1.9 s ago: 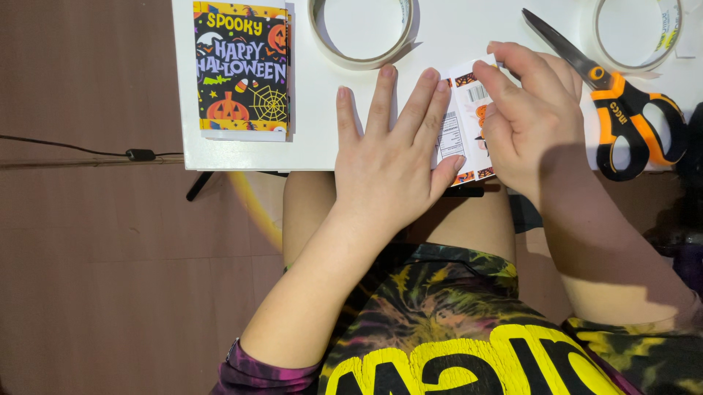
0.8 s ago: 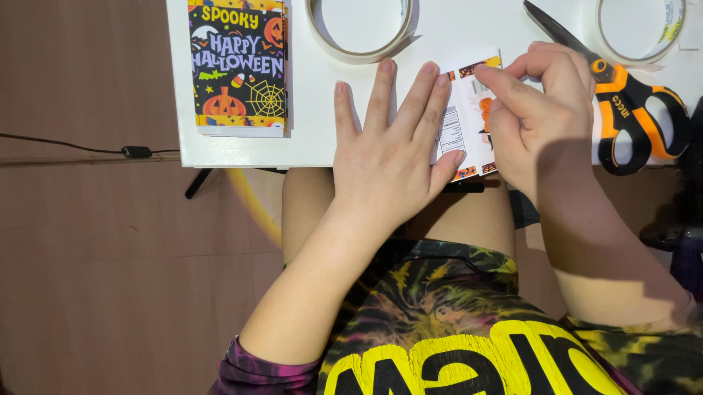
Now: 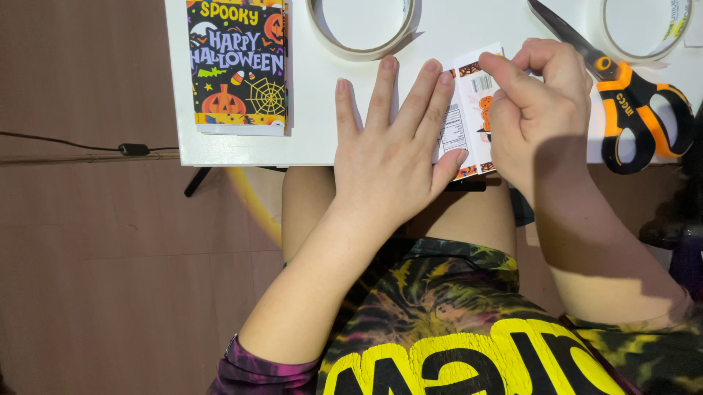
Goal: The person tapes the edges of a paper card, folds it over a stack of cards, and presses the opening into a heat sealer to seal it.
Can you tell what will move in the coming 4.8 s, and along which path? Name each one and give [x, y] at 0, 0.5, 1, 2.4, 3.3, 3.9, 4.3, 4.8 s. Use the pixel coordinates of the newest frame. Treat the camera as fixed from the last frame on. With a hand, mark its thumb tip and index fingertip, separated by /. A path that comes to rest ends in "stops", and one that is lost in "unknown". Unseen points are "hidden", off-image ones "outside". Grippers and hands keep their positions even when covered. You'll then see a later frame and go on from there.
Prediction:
left hand: [464, 148]/[447, 74] [465, 150]/[450, 74] [465, 149]/[450, 74] [466, 145]/[466, 80] [465, 147]/[463, 83] [464, 148]/[462, 82] [454, 141]/[460, 81] [476, 133]/[457, 85]
right hand: [516, 86]/[481, 63] [518, 85]/[486, 57] [501, 176]/[510, 107] [487, 155]/[478, 147] [498, 165]/[488, 154] [492, 169]/[485, 156] [468, 169]/[466, 108] [512, 158]/[498, 112]

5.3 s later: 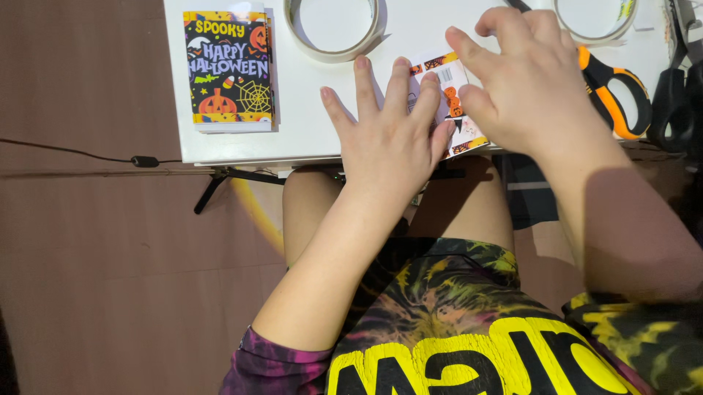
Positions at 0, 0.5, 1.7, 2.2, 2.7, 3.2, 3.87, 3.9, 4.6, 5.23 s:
white Happy Halloween paper packet: [443, 106] [446, 106] [445, 79] [448, 79] [447, 102] [458, 201] [438, 30] [439, 28] [454, 20] [463, 23]
dark red paper crimper (sealer): hidden hidden hidden outside hidden hidden [466, 83] [467, 81] [453, 75] [447, 77]
left hand: [448, 120]/[427, 79] [447, 121]/[428, 80] [436, 135]/[429, 87] [438, 100]/[422, 38] [430, 141]/[429, 152] [429, 195]/[431, 194] [406, 51]/[389, 54] [406, 48]/[393, 48] [417, 36]/[387, 36] [419, 39]/[396, 43]
right hand: [465, 93]/[452, 36] [508, 171]/[485, 143] [470, 176]/[475, 110] [459, 161]/[473, 108] unknown

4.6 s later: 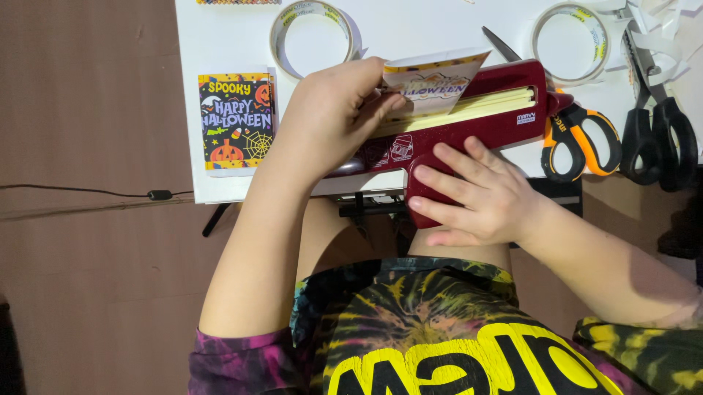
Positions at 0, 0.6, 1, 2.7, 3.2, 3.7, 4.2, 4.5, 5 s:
white Happy Halloween paper packet: [428, 84] [437, 87] [437, 81] [454, 104] [484, 108] [499, 137] [507, 137] [508, 134] [510, 128]
dark red paper crimper (sealer): [434, 124] [430, 124] [431, 120] [426, 162] [439, 160] [443, 159] [452, 156] [451, 162] [447, 162]
left hand: [398, 97]/[372, 99] [400, 99]/[380, 104] [399, 93]/[378, 99] [416, 102]/[389, 103] [439, 103]/[421, 99] [440, 85]/[442, 89] [447, 90]/[448, 95] [467, 142]/[447, 109] [447, 71]/[457, 79]
right hand: [423, 242]/[412, 201] [566, 109]/[559, 80] [578, 98]/[576, 75] [523, 206]/[513, 171] [538, 178]/[558, 137] [502, 152]/[527, 155] [502, 151]/[518, 138] [505, 151]/[513, 132] [510, 151]/[517, 131]

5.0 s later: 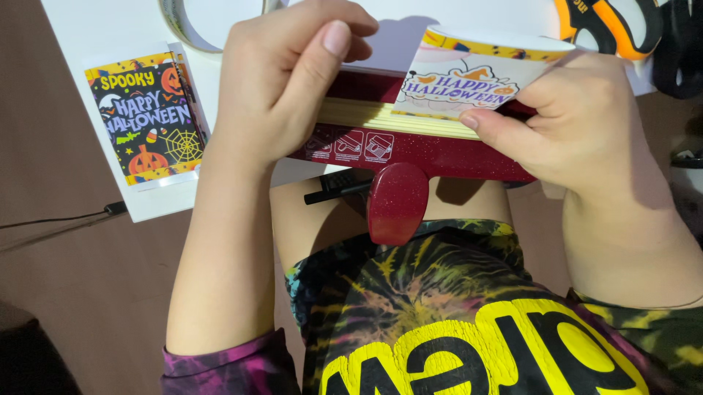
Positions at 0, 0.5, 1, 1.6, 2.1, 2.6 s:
white Happy Halloween paper packet: [467, 77] [467, 80] [478, 78] [481, 74] [474, 76] [495, 60]
dark red paper crimper (sealer): [401, 129] [411, 127] [418, 126] [425, 124] [431, 121] [408, 126]
left hand: [338, 28]/[370, 31] [398, 49]/[385, 7] [459, 110]/[453, 9] [460, 99]/outside [462, 99]/outside [450, 83]/outside
right hand: [470, 106]/[476, 79] [472, 108]/[479, 91] [473, 109]/[490, 87] [568, 165]/[576, 127] [579, 163]/[577, 126] [589, 154]/[559, 141]

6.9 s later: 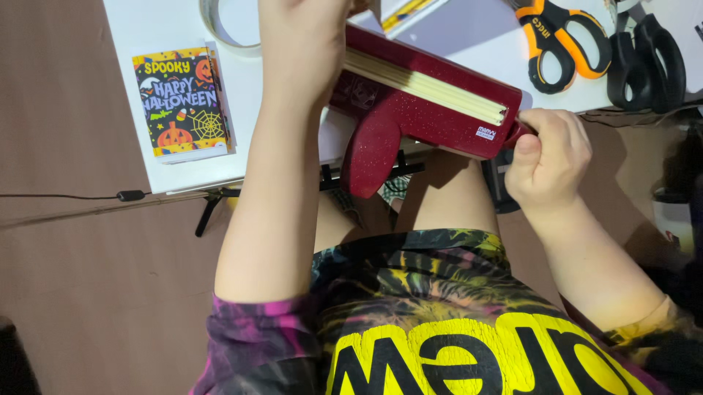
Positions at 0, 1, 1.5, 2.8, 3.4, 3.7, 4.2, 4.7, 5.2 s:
white Happy Halloween paper packet: [409, 11] [522, 58] [523, 49] [477, 73] [479, 51] [485, 57] [496, 67] [491, 80] [489, 67]
dark red paper crimper (sealer): [401, 90] [371, 74] [371, 74] [388, 59] [390, 63] [392, 64] [391, 69] [387, 74] [388, 80]
left hand: outside/[348, 17] [456, 117]/[417, 58] [421, 78]/[419, 75] [407, 66]/outside [425, 61]/[434, 44] [428, 66]/[447, 38] [435, 74]/[448, 47] [437, 74]/[453, 50] [434, 73]/[443, 47]
right hand: [526, 142]/[522, 119] [490, 97]/[546, 8] [473, 97]/[515, 35] [472, 99]/[480, 46] [467, 77]/[468, 48] [471, 85]/[472, 54] [474, 96]/[497, 57] [483, 103]/[498, 65] [521, 147]/[518, 124]

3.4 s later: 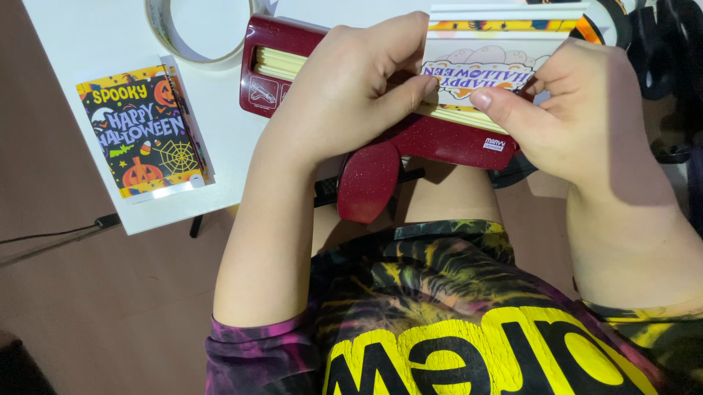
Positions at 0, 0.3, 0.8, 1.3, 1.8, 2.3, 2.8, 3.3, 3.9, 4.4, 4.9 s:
white Happy Halloween paper packet: [489, 64] [495, 70] [507, 78] [501, 92] [500, 81] [496, 64] [497, 62] [487, 86] [487, 76] [492, 65] [502, 76]
dark red paper crimper (sealer): [384, 101] [386, 100] [385, 99] [381, 106] [381, 104] [378, 98] [383, 115] [390, 114] [390, 115] [387, 118] [387, 126]
left hand: [425, 79]/[436, 62] [428, 84]/[451, 54] [436, 90]/[451, 60] [438, 90]/[457, 64] [435, 87]/[445, 57] [431, 85]/[451, 16] [368, 39]/[357, 54] [371, 38]/[362, 46] [372, 32]/[362, 57] [371, 33]/[359, 59] [371, 37]/[361, 52]
right hand: [474, 90]/[474, 54] [477, 98]/[479, 59] [481, 106]/[507, 60] [490, 113]/[508, 69] [532, 158]/[527, 125] [545, 144]/[499, 161] [542, 151]/[515, 165] [542, 125]/[497, 135] [547, 121]/[507, 148] [545, 151]/[514, 153] [541, 165]/[522, 155]

